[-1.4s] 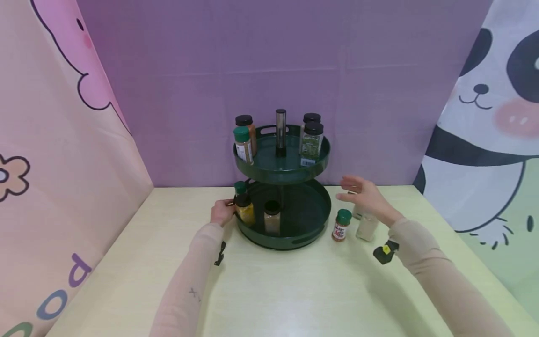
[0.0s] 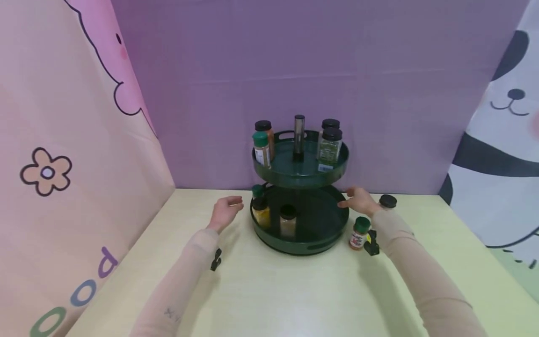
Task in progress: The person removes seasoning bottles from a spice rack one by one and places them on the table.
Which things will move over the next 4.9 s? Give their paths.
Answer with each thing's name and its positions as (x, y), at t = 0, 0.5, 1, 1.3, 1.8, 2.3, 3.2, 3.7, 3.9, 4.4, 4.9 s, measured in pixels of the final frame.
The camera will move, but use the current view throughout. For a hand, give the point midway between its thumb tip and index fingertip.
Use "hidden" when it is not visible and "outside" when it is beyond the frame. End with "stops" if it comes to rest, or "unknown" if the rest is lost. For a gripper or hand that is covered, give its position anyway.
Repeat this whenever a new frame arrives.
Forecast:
small green-capped bottle of pale seasoning: (259, 196) (259, 196) (259, 196) (259, 196) (259, 196) (258, 196) (259, 193) (257, 188) (254, 186) (245, 185) (233, 188)
left hand: (244, 200) (250, 200) (249, 194) (247, 188) (252, 192) (257, 194) (261, 192) (261, 187) (259, 184) (248, 179) (236, 182)
right hand: (343, 198) (344, 207) (346, 210) (345, 211) (344, 213) (345, 211) (345, 212) (346, 211) (346, 211) (345, 213) (344, 215)

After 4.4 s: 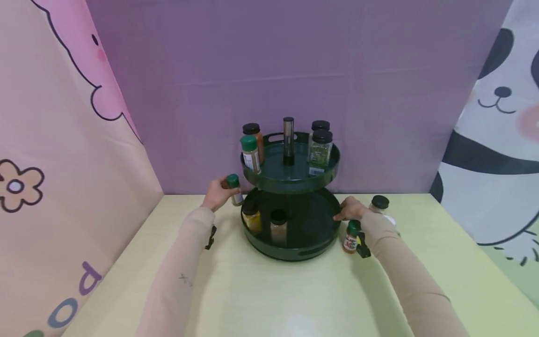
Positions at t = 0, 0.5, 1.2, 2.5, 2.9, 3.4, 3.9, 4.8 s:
small green-capped bottle of pale seasoning: (235, 190) (222, 194) (207, 205) (199, 213) stops
left hand: (238, 184) (226, 187) (209, 199) (199, 208) (199, 209) (199, 208) (199, 200) (230, 188)

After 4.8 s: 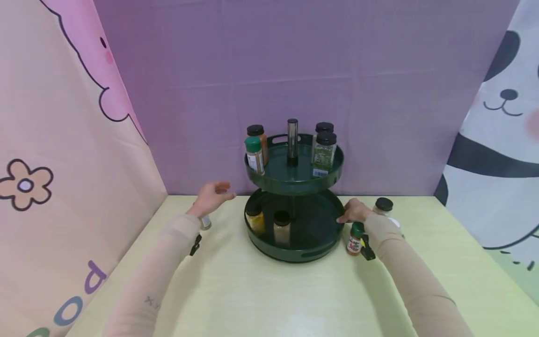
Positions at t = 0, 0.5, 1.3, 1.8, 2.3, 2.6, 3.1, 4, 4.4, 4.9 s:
black-capped jar of yellow powder: (255, 218) (255, 218) (255, 218) (255, 218) (255, 218) (256, 217) (255, 212) (232, 205) (222, 211) (206, 218)
left hand: (234, 189) (249, 201) (260, 213) (260, 217) (260, 216) (260, 215) (261, 206) (236, 201) (227, 207) (209, 212)

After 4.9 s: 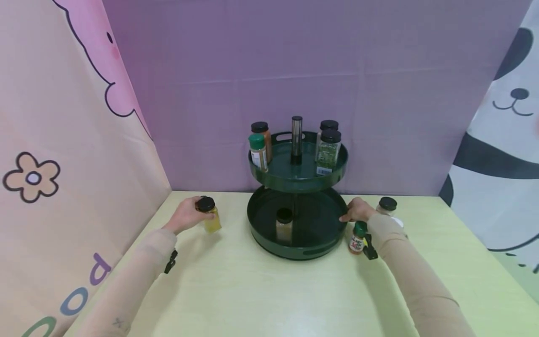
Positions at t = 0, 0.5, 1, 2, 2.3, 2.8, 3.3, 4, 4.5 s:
black-capped jar of yellow powder: (209, 214) (198, 222) (191, 225) stops
left hand: (212, 209) (201, 216) (194, 219) (192, 221) (192, 220) (190, 209) (220, 200) (272, 215) (286, 220)

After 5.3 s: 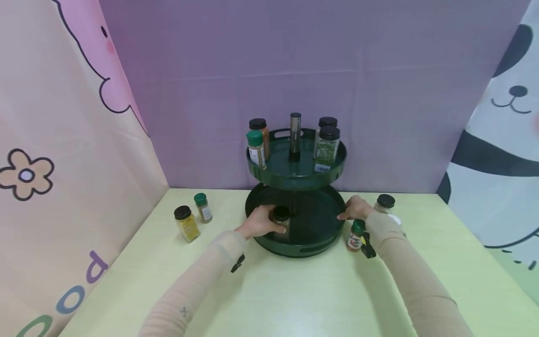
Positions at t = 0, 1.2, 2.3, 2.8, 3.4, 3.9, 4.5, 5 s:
black-capped jar of gray-brown powder: (281, 223) (269, 208) (257, 204) (251, 204) (246, 203) (240, 201) (233, 201) (228, 202)
left hand: (286, 221) (273, 206) (261, 201) (255, 202) (249, 202) (243, 200) (238, 200) (232, 200)

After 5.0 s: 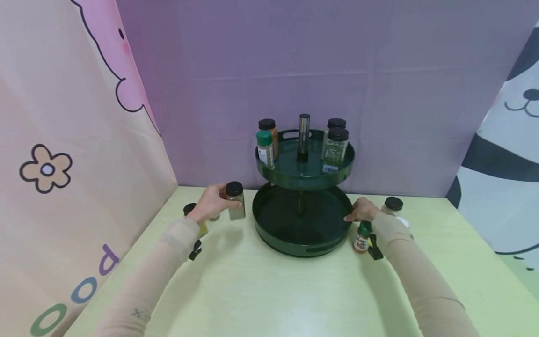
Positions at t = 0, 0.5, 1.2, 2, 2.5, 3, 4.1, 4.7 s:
black-capped jar of gray-brown powder: (236, 200) (231, 201) (226, 204) (224, 207) (224, 211) stops
left hand: (240, 199) (235, 198) (229, 200) (226, 206) stops

